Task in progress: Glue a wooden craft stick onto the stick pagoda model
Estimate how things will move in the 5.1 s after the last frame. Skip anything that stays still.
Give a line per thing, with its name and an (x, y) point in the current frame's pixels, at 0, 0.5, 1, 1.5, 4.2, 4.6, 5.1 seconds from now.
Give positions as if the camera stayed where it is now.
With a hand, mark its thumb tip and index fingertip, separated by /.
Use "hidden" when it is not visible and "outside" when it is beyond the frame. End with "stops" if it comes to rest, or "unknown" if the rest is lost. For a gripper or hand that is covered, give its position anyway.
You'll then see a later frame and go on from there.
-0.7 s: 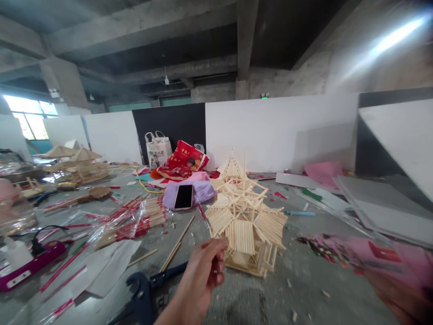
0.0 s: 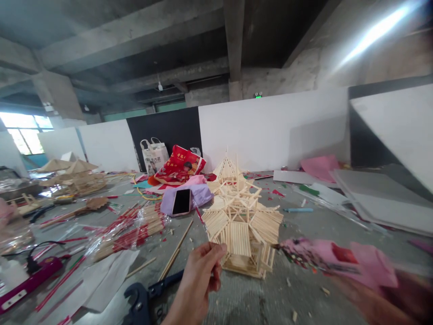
pink hot glue gun: hidden (273, 236) (266, 232) (266, 233) (338, 287) stops

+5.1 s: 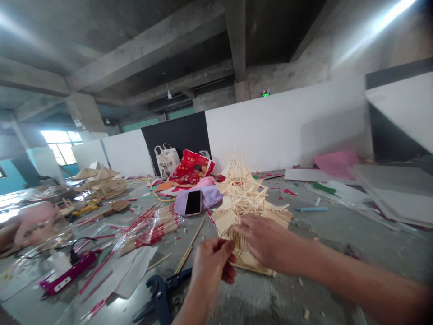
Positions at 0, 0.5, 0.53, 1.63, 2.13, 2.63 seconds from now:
left hand: (234, 239)/(234, 251) (235, 239)/(234, 250) (235, 239)/(234, 250) (230, 243)/(227, 244) unknown
right hand: (247, 242)/(240, 239) (244, 241)/(240, 241) (244, 242)/(240, 241) (349, 261)/(322, 238) unknown

